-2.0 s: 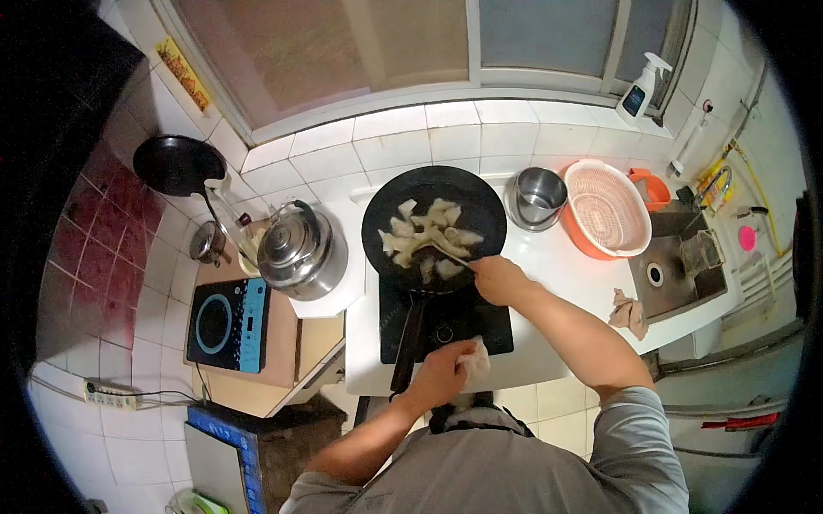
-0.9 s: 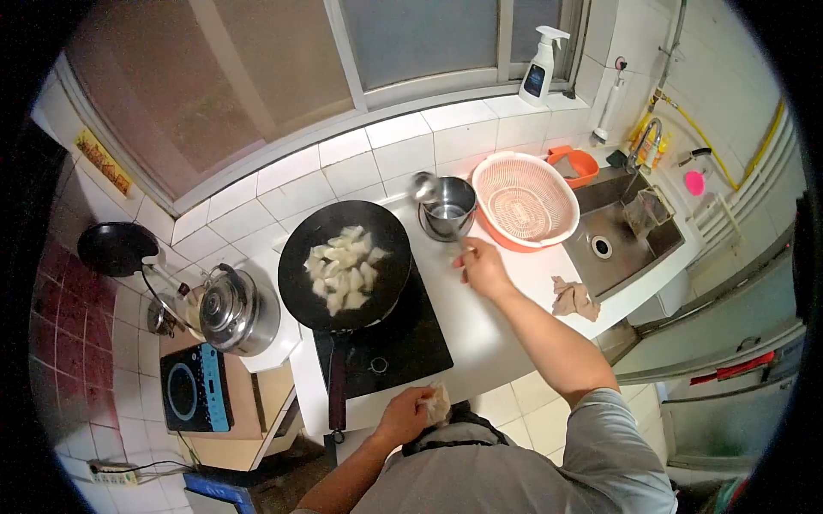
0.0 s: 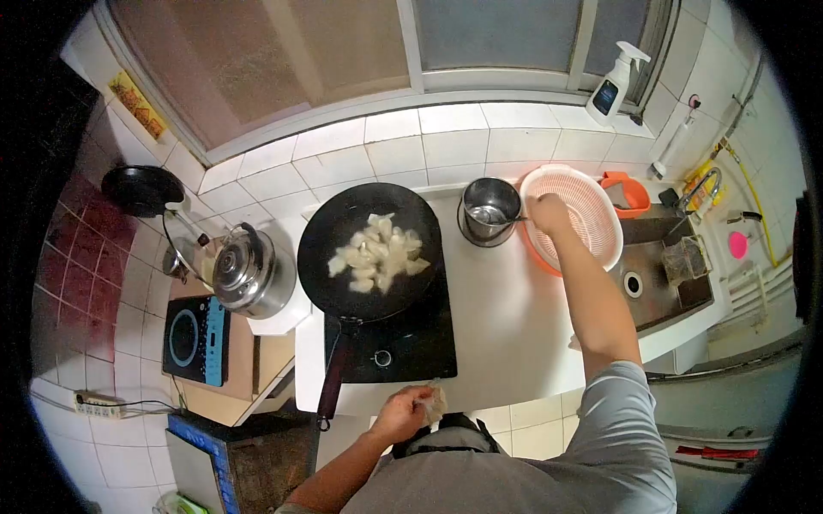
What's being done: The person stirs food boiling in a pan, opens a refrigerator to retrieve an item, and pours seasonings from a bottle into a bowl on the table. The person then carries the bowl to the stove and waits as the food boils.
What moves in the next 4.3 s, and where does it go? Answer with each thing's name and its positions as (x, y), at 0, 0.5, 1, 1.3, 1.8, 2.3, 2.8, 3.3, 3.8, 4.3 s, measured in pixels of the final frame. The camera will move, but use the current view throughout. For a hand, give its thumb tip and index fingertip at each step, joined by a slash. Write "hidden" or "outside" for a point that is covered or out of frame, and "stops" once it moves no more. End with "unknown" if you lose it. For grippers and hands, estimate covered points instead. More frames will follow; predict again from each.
steel ladle: (511, 221) (503, 222) (521, 272) (534, 312) (537, 332) (537, 332) hidden hidden hidden hidden
small steel pot: (489, 212) (488, 213) (497, 265) (516, 299) (519, 310) (519, 310) (519, 310) hidden hidden hidden
small clear plastic bag of food: (432, 406) (433, 407) (441, 405) (458, 408) (515, 462) outside outside (697, 509) (747, 441) hidden
left hand: (421, 407)/(428, 393) (422, 409)/(428, 394) (430, 409)/(438, 392) (448, 406)/(457, 389) (509, 456)/(524, 443) outside outside (699, 507)/(702, 505) (747, 439)/(747, 438) unknown
right hand: (532, 197)/(540, 208) (495, 235)/(498, 224) (507, 294)/(515, 289) (525, 332)/(533, 327) (511, 471)/(523, 452) outside outside (696, 510)/(696, 510) (748, 443)/(748, 441) unknown

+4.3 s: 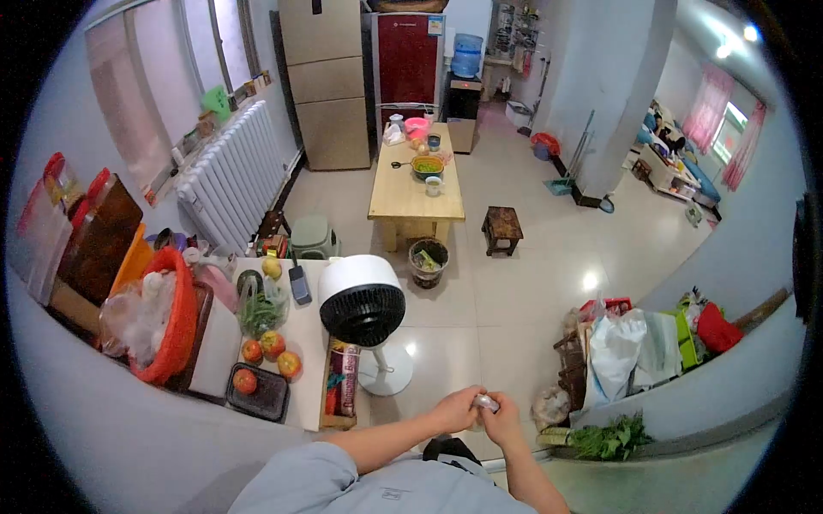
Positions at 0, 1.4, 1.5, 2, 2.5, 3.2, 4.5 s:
small clear plastic bag of food: (485, 405) (425, 174) (416, 169) (357, 154) (322, 123) (329, 93) (303, 87)
left hand: (475, 408)/(483, 392) (424, 175)/(420, 169) (415, 172)/(412, 168) (355, 155)/(354, 153) (320, 122)/(319, 119) (325, 94)/(326, 94) (287, 68)/(283, 73)
right hand: (484, 407)/(486, 398) (428, 173)/(425, 173) (417, 168)/(415, 167) (358, 152)/(358, 153) (324, 125)/(323, 126) (331, 88)/(330, 89) (306, 85)/(307, 85)

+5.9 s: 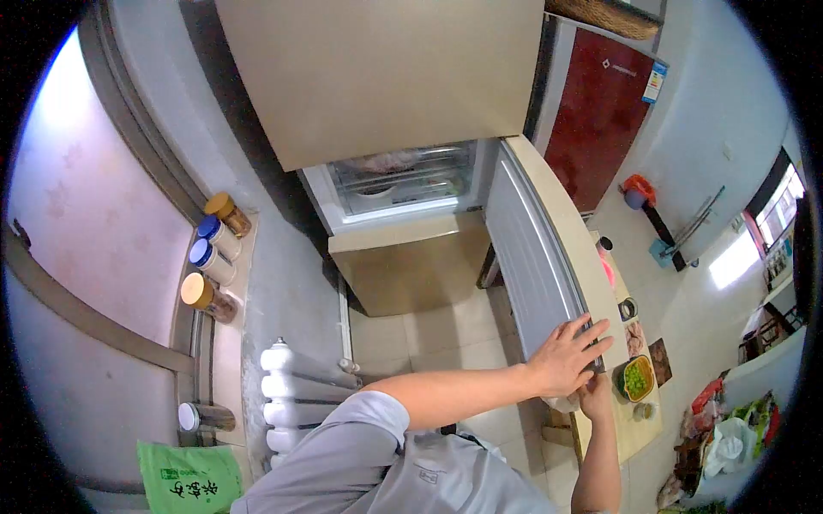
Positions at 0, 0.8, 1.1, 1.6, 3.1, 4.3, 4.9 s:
small clear plastic bag of food: (566, 400) (505, 405) (464, 364) (405, 243) (401, 259) (525, 326) (542, 283)
gold refrigerator middle door: (540, 257) (498, 259) (437, 237) (402, 212) (395, 206) stops
gold refrigerator bottom door: (411, 266) (411, 266) (411, 266) (411, 266) (390, 268) (490, 312) (504, 282)
left hand: (588, 375)/(609, 338) (501, 377)/(501, 335) (375, 321)/(372, 280) (306, 236)/(286, 224) (350, 262)/(340, 258) (504, 373)/(480, 353) (458, 319)/(456, 323)
right hand: (577, 383)/(585, 367) (524, 403)/(523, 377) (480, 361)/(474, 333) (418, 233)/(434, 192) (410, 254)/(407, 247) (525, 329)/(521, 309) (553, 287)/(547, 278)

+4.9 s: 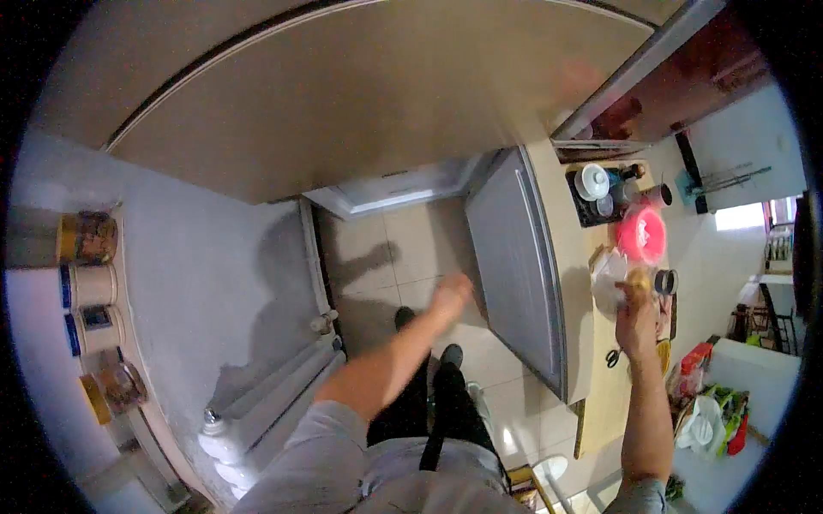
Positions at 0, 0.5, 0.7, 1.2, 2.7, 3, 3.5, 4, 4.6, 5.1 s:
small clear plastic bag of food: (613, 290) (430, 192) (426, 196) (419, 205) (438, 198) (434, 197) hidden hidden hidden hidden
gold refrigerator bottom door: (534, 270) (534, 270) (534, 270) (534, 270) (534, 270) (534, 270) (534, 270) (534, 270) (538, 259) (481, 260)
translucent freezer drawer: (399, 177) (399, 188) (400, 187) (402, 185) (403, 211) (407, 207) (407, 180) (411, 177) (438, 191) (438, 191)
left hand: (467, 287)/(463, 288) (369, 150)/(368, 142) (362, 145)/(361, 139) (383, 203)/(373, 189) (376, 233)/(386, 232) (346, 241)/(352, 235) (329, 183)/(334, 180) (339, 166)/(339, 162) (578, 327)/(593, 299) (493, 342)/(503, 301)
right hand: (628, 307)/(622, 286) (442, 188)/(441, 181) (430, 132)/(437, 117) (434, 189)/(431, 182) (452, 189)/(461, 187) (470, 218)/(465, 222) (448, 165)/(455, 151) (444, 151)/(443, 138) (585, 342)/(599, 331) (472, 368)/(484, 348)

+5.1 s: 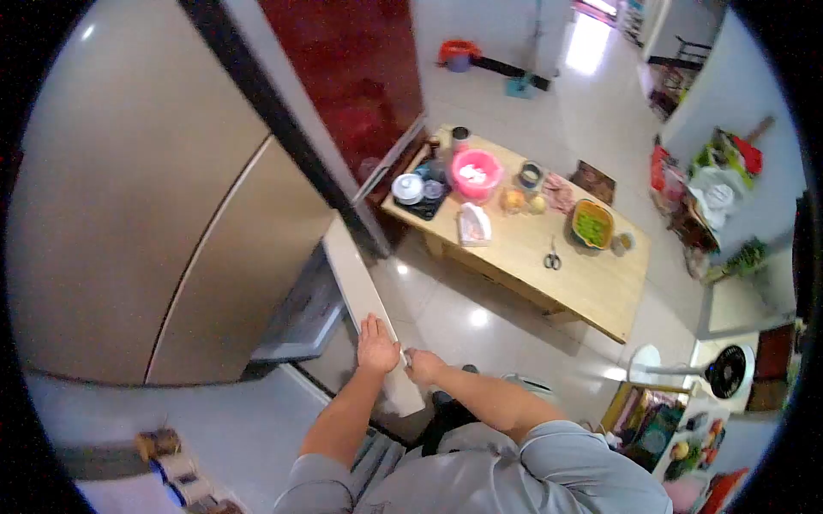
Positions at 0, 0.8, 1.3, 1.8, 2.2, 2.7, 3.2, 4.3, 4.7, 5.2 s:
gold refrigerator bottom door: (366, 308) (326, 308) (346, 288) hidden hidden hidden hidden hidden hidden hidden
left hand: (393, 344)/(377, 319) (304, 338)/(290, 317) (340, 321)/(340, 318) (532, 282)/(527, 274) (622, 295)/(618, 290) (650, 312)/(645, 306) (711, 331)/(708, 330) (766, 331)/(763, 332) (762, 381)/(759, 384) (767, 383)/(764, 384)
right hand: (407, 369)/(409, 352) (439, 337)/(442, 329) (548, 389)/(551, 387) (601, 402)/(596, 403) (613, 421)/(611, 424) (660, 428)/(656, 430) (735, 377)/(733, 375) (775, 347)/(772, 347) (772, 375)/(770, 376) unknown

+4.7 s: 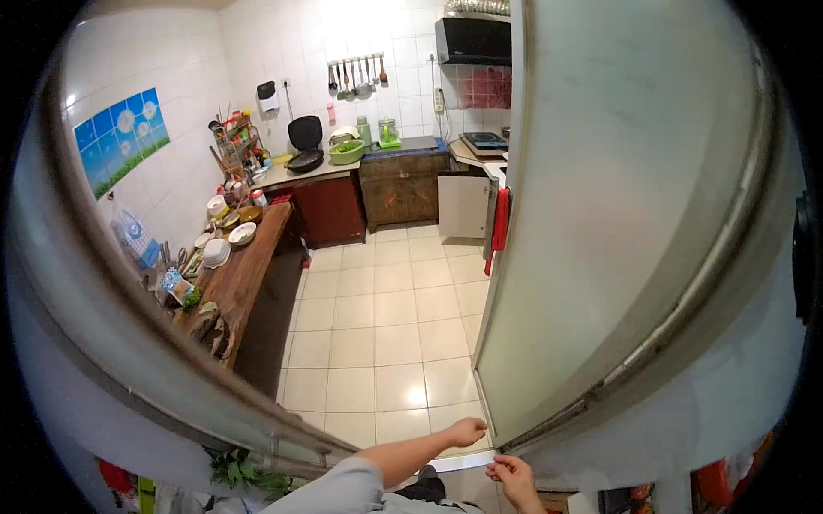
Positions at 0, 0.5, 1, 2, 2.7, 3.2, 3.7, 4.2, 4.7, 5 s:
steel ladle: hidden hidden hidden (550, 189) (550, 189) (550, 189) (550, 189) (549, 189) (558, 171) (560, 157)
beige dishcloth: hidden hidden (553, 228) (553, 228) (553, 228) (547, 223) (530, 180) stops
left hand: (484, 433)/(485, 428) (448, 351)/(446, 351) (361, 339)/(362, 342) (441, 203)/(441, 204) (506, 146)/(509, 143) (512, 154)/(510, 152) stops
right hand: (497, 465)/(493, 461) (489, 344)/(486, 344) (438, 273)/(437, 276) (472, 188)/(471, 190) (521, 185)/(523, 188) (545, 219)/(555, 221) (534, 176)/(534, 176) (545, 183)/(550, 187) (548, 168)/(552, 169) (549, 154)/(554, 155)

